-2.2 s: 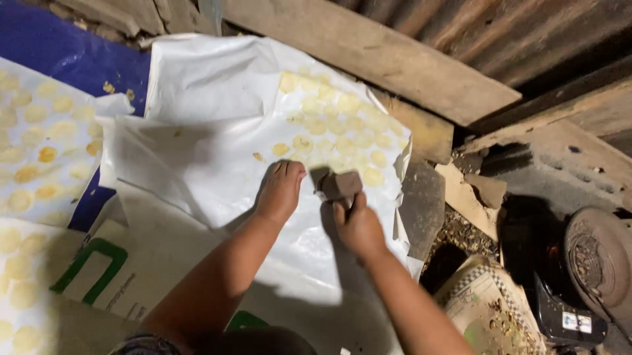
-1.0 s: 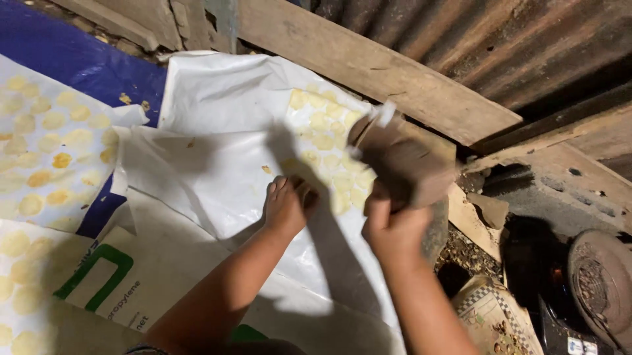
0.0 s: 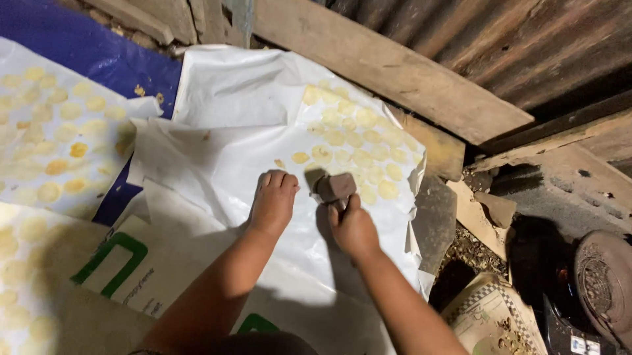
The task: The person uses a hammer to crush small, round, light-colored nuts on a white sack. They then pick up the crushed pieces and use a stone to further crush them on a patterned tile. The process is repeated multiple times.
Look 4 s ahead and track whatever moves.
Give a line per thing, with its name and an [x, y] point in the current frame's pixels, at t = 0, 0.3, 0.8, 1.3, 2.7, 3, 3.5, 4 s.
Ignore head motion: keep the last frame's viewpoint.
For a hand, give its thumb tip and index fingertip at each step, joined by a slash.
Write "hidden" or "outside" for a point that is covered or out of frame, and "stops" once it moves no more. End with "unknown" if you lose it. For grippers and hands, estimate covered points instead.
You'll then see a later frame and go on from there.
hammer with dark brown handle: [340, 196] [349, 183] [425, 134] [337, 186] [347, 145] [306, 173] [387, 248] [413, 266]
left hand: [299, 189]/[296, 187] [290, 188]/[291, 181] [302, 193]/[298, 191] [282, 192]/[285, 181] [282, 185]/[281, 179] [268, 185]/[271, 179] [279, 183]/[267, 163] [270, 171]/[260, 149]
right hand: [334, 211]/[349, 207] [333, 195]/[351, 194] [388, 164]/[391, 157] [326, 192]/[339, 197] [324, 165]/[328, 167] [301, 188]/[317, 186] [377, 255]/[382, 259] [415, 261]/[401, 276]

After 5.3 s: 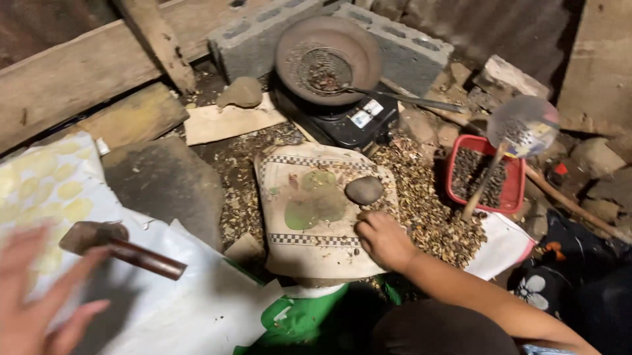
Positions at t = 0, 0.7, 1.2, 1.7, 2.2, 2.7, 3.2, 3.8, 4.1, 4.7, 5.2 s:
round grey stone: [363, 190] [363, 190] [350, 185] [337, 179] [324, 174] [365, 190] [331, 205] [333, 197] [318, 205] [327, 196] [326, 194]
handful of dark roasted nuts: hidden hidden hidden [330, 46] [303, 209] hidden hidden hidden hidden hidden hidden
left hand: [103, 305]/[96, 254] [326, 204]/[308, 179] [322, 211]/[305, 195] [319, 206]/[305, 191] [294, 197]/[302, 196] [320, 213]/[320, 205] [308, 207]/[310, 198] [315, 208]/[311, 203] [302, 210]/[302, 199] [311, 212]/[307, 202] [298, 214]/[299, 205]
right hand: [362, 238]/[359, 229] [436, 48]/[445, 49] [311, 66]/[325, 57] [329, 42]/[326, 51] [314, 174]/[320, 165] [354, 186]/[354, 175] [336, 214]/[325, 196] [334, 208]/[333, 189] [318, 214]/[311, 196] [327, 205]/[323, 182] [323, 202]/[322, 184]

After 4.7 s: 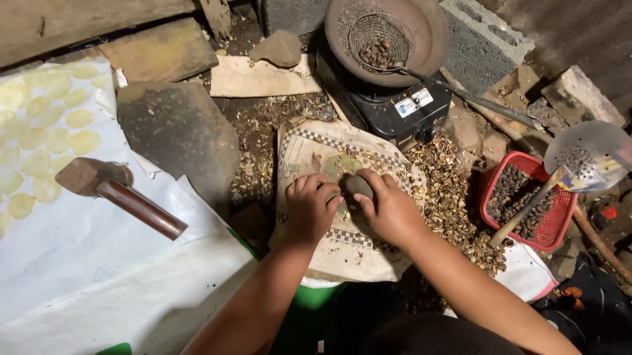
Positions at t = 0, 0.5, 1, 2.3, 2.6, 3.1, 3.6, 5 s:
round grey stone: [357, 186] [356, 184] [345, 186] [351, 182] [342, 181] [337, 188] [337, 188] [337, 177]
left hand: [339, 201]/[337, 190] [325, 199]/[328, 190] [333, 200]/[330, 184] [321, 194]/[322, 187] [320, 187]/[317, 180] [323, 194]/[320, 183] [318, 189]/[318, 186] [314, 201]/[314, 189]
right hand: [360, 200]/[360, 173] [355, 194]/[358, 174] [349, 198]/[350, 172] [350, 194]/[352, 173] [343, 194]/[345, 175] [341, 200]/[336, 176] [338, 206]/[332, 178] [342, 191]/[342, 166]

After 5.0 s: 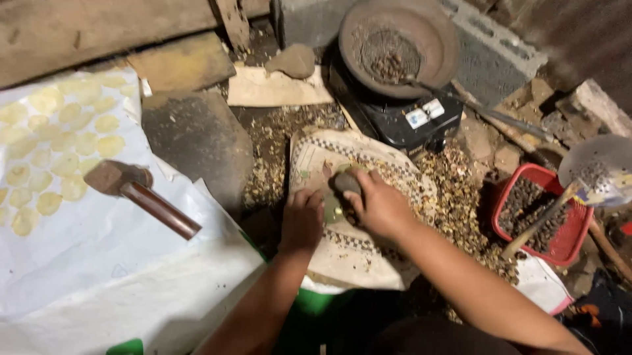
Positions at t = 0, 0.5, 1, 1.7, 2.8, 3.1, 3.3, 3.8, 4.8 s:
round grey stone: [346, 183] [353, 198] [348, 182] [340, 183] [333, 179] [334, 179] [331, 186] [376, 185] [348, 178]
left hand: [322, 206]/[322, 194] [337, 200]/[330, 196] [326, 195]/[326, 193] [327, 194]/[324, 190] [309, 214]/[312, 202] [311, 200]/[318, 196] [306, 196]/[316, 192] [337, 200]/[337, 183] [338, 207]/[328, 190]
right hand: [350, 197]/[350, 172] [357, 212]/[358, 190] [350, 196]/[351, 174] [344, 195]/[344, 169] [336, 190]/[334, 165] [335, 190]/[334, 169] [329, 196]/[323, 174] [370, 196]/[373, 174] [354, 191]/[346, 173]

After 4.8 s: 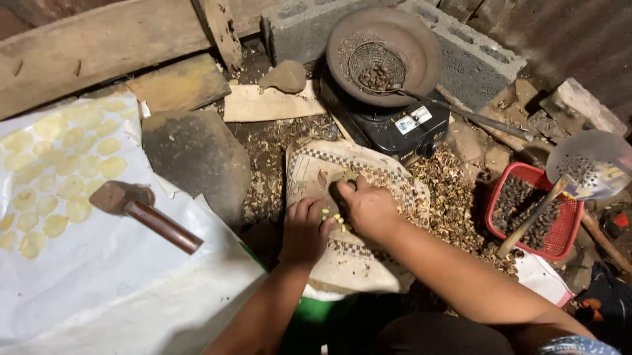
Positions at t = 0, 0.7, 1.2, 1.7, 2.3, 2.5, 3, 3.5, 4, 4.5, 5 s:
round grey stone: [342, 189] [429, 202] stops
left hand: [336, 219]/[326, 203] [340, 219]/[342, 218] [327, 217]/[333, 203] [325, 217]/[331, 208] [363, 214]/[364, 217] [355, 201]/[354, 205] [368, 213]/[364, 213] [355, 214]/[360, 209] [380, 225]/[370, 217] [330, 199]/[338, 196] [298, 183]/[309, 193]
right hand: [351, 202]/[342, 185] [357, 226]/[356, 223] [379, 203]/[378, 200] [382, 208]/[379, 201] [372, 235]/[372, 223] [381, 232]/[377, 224] [373, 218]/[371, 212] [378, 212]/[374, 205] [371, 212]/[375, 225] [380, 222]/[378, 222] [371, 227]/[367, 226]

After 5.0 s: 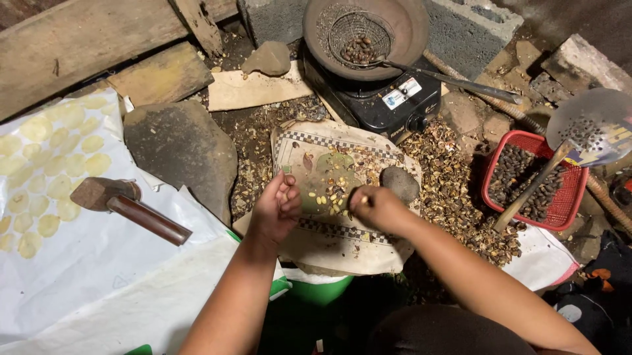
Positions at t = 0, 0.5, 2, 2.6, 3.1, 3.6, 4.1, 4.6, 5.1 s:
hammer with dark brown handle: [125, 205] [125, 205] [125, 205] [125, 205] [125, 205] [125, 205] [125, 205] [125, 205] [137, 183]
handful of pale shelled nuts: [330, 198] [330, 198] hidden [312, 205] [321, 220] [328, 204] [291, 207] outside hidden
left hand: [280, 172]/[291, 181] [301, 191]/[311, 189] [332, 210]/[337, 204] [312, 190]/[320, 195] [325, 195]/[324, 208] [323, 190]/[333, 194] [305, 180]/[309, 189] outside [60, 209]/[54, 200]
right hand: [359, 212]/[355, 210] [351, 208]/[349, 203] [370, 242]/[369, 227] [354, 215]/[353, 212] [343, 209]/[344, 203] [392, 225]/[396, 227] [388, 212]/[390, 203] [156, 221]/[168, 207] [146, 197]/[158, 179]

